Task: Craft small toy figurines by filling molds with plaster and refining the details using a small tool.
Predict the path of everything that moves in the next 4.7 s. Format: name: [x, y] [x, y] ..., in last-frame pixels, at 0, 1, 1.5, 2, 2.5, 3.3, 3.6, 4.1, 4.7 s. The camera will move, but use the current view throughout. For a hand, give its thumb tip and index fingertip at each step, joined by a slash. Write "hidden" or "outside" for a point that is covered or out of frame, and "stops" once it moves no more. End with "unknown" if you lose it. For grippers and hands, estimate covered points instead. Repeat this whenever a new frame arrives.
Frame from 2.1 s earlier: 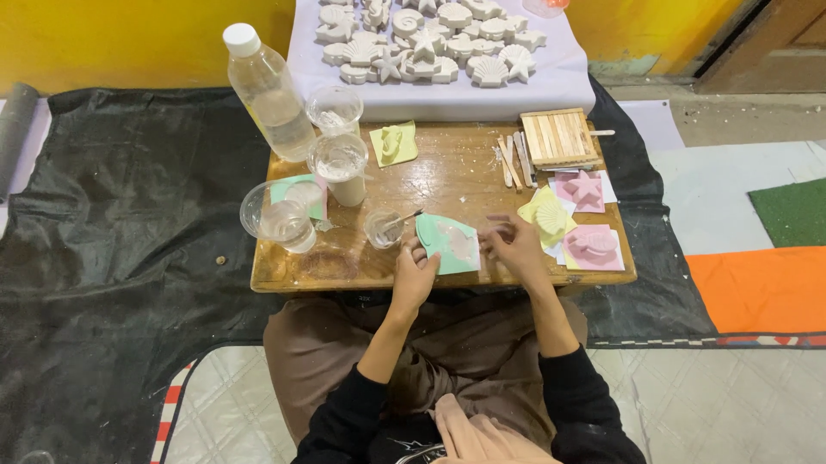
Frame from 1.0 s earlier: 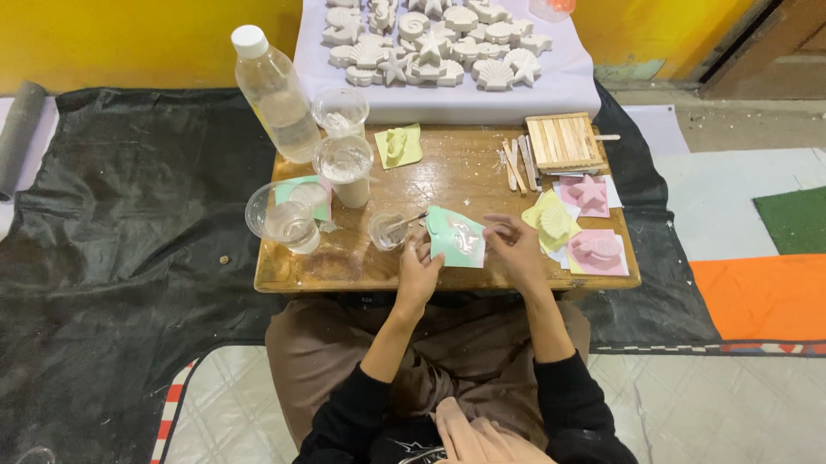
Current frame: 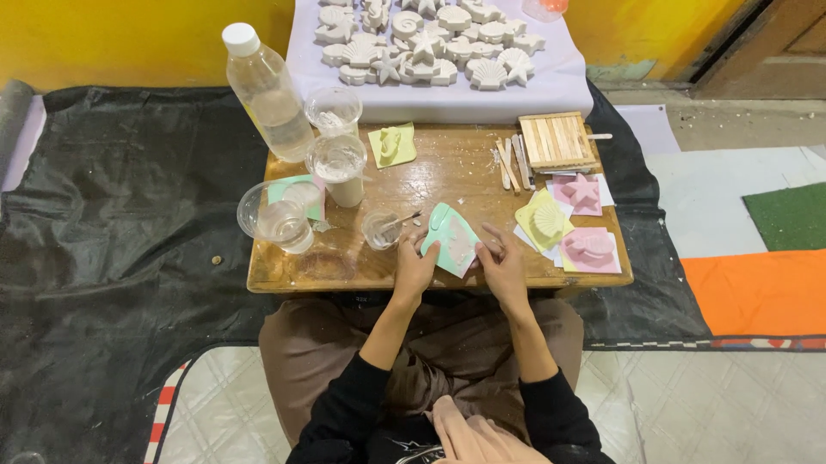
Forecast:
mint green silicone mold: [450, 238] [453, 233] [434, 246] [446, 236] stops
wooden stick with dark end: [400, 220] [400, 220] [400, 220] [466, 214] [464, 247] [470, 243] [469, 245] [472, 241] [481, 239]
left hand: [442, 240]/[424, 228] [438, 239]/[419, 216] [434, 265]/[414, 243] [434, 264]/[415, 243] [435, 267]/[420, 246] stops
right hand: [478, 245]/[483, 221] [479, 252]/[490, 228] [416, 230]/[421, 195] [485, 208]/[486, 204] [471, 240]/[472, 244] [487, 237]/[482, 238] [483, 238]/[479, 239] [490, 234]/[487, 233] [500, 234]/[496, 233]

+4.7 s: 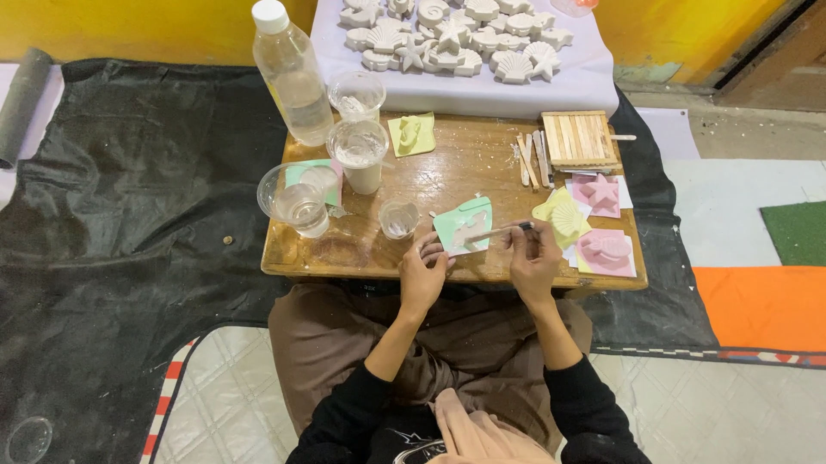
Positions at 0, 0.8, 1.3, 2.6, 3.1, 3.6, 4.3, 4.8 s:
mint green silicone mold: [465, 227] [465, 220] [466, 222] [478, 227] [483, 230] [483, 233] [481, 239] [483, 240]
wooden stick with dark end: [497, 231] [420, 228] stops
left hand: [446, 254]/[435, 235] [444, 251]/[434, 232] [450, 240]/[435, 227] [454, 238]/[440, 223] [455, 237]/[435, 216] [463, 236]/[444, 218] [447, 245]/[438, 228] [453, 245]/[443, 231]
right hand: [519, 226]/[515, 224] [425, 230]/[424, 214] [493, 205]/[493, 193] [513, 231]/[526, 215] [516, 241]/[531, 227] stops

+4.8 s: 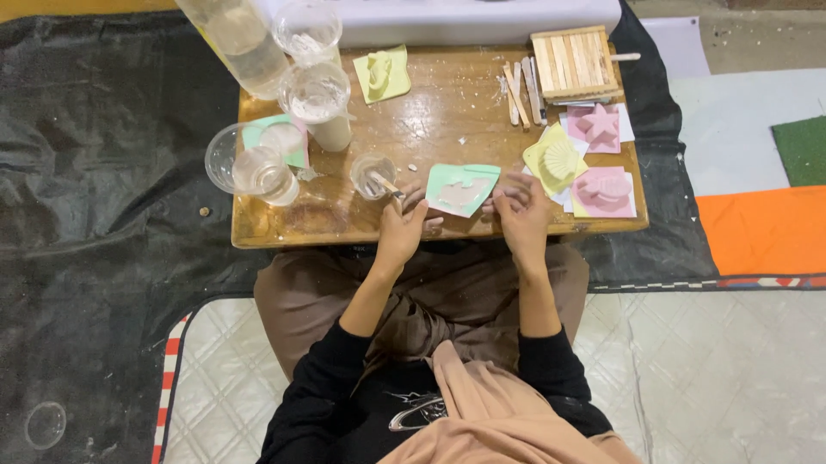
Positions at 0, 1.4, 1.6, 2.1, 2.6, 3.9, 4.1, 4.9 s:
mint green silicone mold: [461, 189] [472, 186] [472, 182] [471, 187] [471, 197] [474, 189] [480, 188] [481, 172]
small clear plastic mixing cup: [373, 177] [373, 177] [373, 177] [373, 177] [373, 177] [373, 177] [373, 177] [385, 136]
left hand: [427, 198]/[417, 183] [442, 192]/[427, 179] [439, 195]/[426, 176] [442, 195]/[424, 180] [445, 206]/[417, 186] [436, 179]/[422, 166] [441, 191]/[430, 180] [404, 159]/[368, 127]
right hand: [495, 195]/[509, 172] [496, 191]/[509, 163] [493, 181]/[506, 154] [497, 179]/[512, 152] [501, 169]/[514, 141] [495, 200]/[503, 176] [501, 186]/[506, 159] [471, 162]/[474, 137]

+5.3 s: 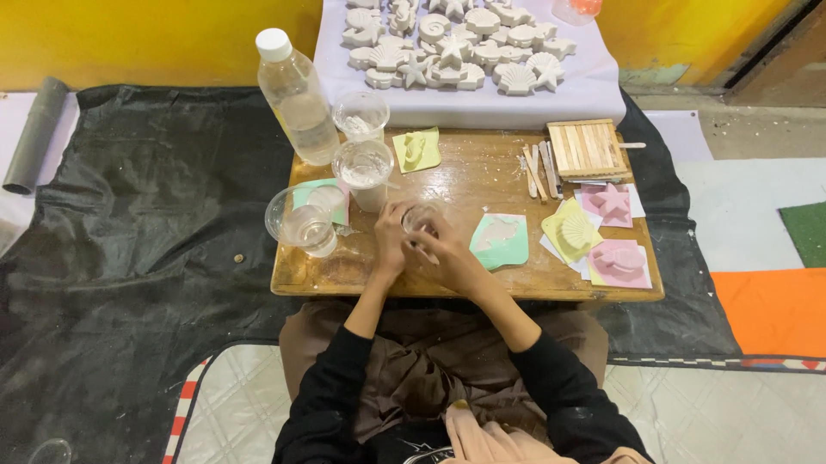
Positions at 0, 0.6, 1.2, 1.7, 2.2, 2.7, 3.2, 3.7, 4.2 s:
small clear plastic mixing cup: [422, 223] [427, 254] [429, 249] [428, 250] [430, 253] [430, 252] [430, 250] [429, 245] [430, 237]
wooden stick with dark end: [419, 235] [439, 256] [457, 259] [438, 265] [441, 266] [440, 262] [438, 266] [455, 266] [457, 267]
left hand: [426, 230]/[417, 209] [440, 258]/[434, 237] [458, 244]/[430, 226] [447, 239]/[432, 226] [464, 270]/[438, 230] [463, 267]/[435, 228] [459, 264]/[434, 228] [446, 236]/[432, 222] [437, 224]/[423, 216]
right hand: [410, 245]/[397, 232] [443, 252]/[436, 253] [471, 259]/[464, 257] [442, 265]/[432, 264] [449, 268]/[436, 268] [450, 264]/[435, 268] [445, 269]/[433, 273] [465, 261]/[461, 257] [471, 267]/[463, 263]

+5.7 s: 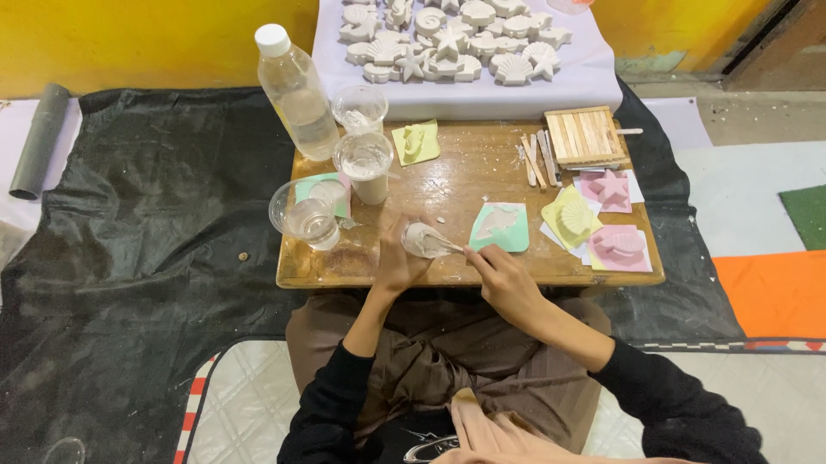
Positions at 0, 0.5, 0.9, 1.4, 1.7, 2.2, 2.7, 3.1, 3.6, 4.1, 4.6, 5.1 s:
small clear plastic mixing cup: [423, 240] [427, 238] [428, 234] [421, 232] [421, 234] [440, 243] [434, 241] [440, 241] [441, 236] [442, 229] [421, 231] [421, 231]
wooden stick with dark end: [449, 245] [446, 264] [452, 248] [452, 241] [470, 244] [459, 233] [458, 244] [455, 264] [464, 254] [490, 229] [510, 228] [518, 233]
left hand: [442, 248]/[432, 223] [432, 241]/[428, 216] [443, 249]/[431, 213] [430, 256]/[424, 218] [429, 257]/[422, 222] [456, 257]/[447, 223] [454, 248]/[443, 224] [444, 244]/[441, 222] [457, 252]/[445, 217] [454, 247]/[436, 217] [455, 267]/[429, 255] [477, 252]/[465, 233]
right hand: [491, 263]/[468, 257] [458, 272]/[452, 272] [464, 257]/[458, 252] [487, 254]/[471, 257] [514, 258]/[492, 261] [495, 247]/[475, 243] [499, 261]/[479, 250] [478, 272]/[472, 276] [481, 265]/[475, 263] [511, 242]/[501, 236] [529, 236]/[525, 232] [532, 234]/[532, 235]

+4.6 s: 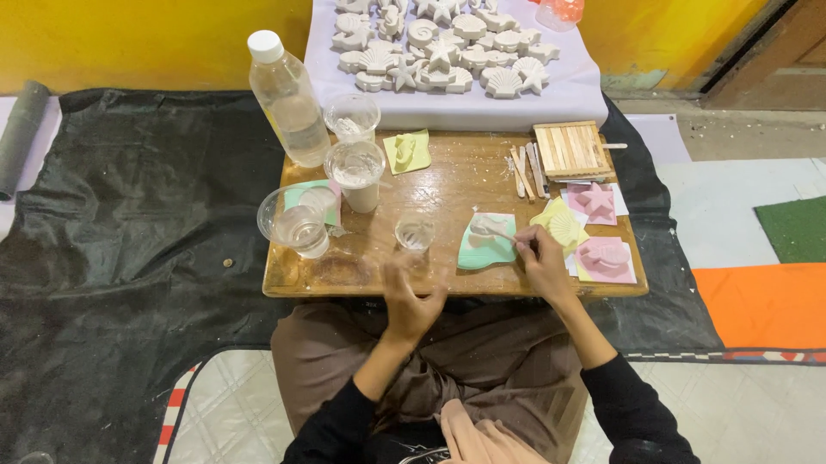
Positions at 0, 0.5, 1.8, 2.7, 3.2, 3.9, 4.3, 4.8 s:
left hand: [447, 273]/[422, 260] [468, 258]/[457, 238] [464, 258]/[462, 248] stops
right hand: [520, 242]/[516, 238] [522, 241]/[522, 242] [536, 237]/[536, 244] [541, 246]/[528, 239] [530, 252]/[520, 246] [539, 250]/[531, 243] [527, 258]/[515, 255] [530, 252]/[520, 252]

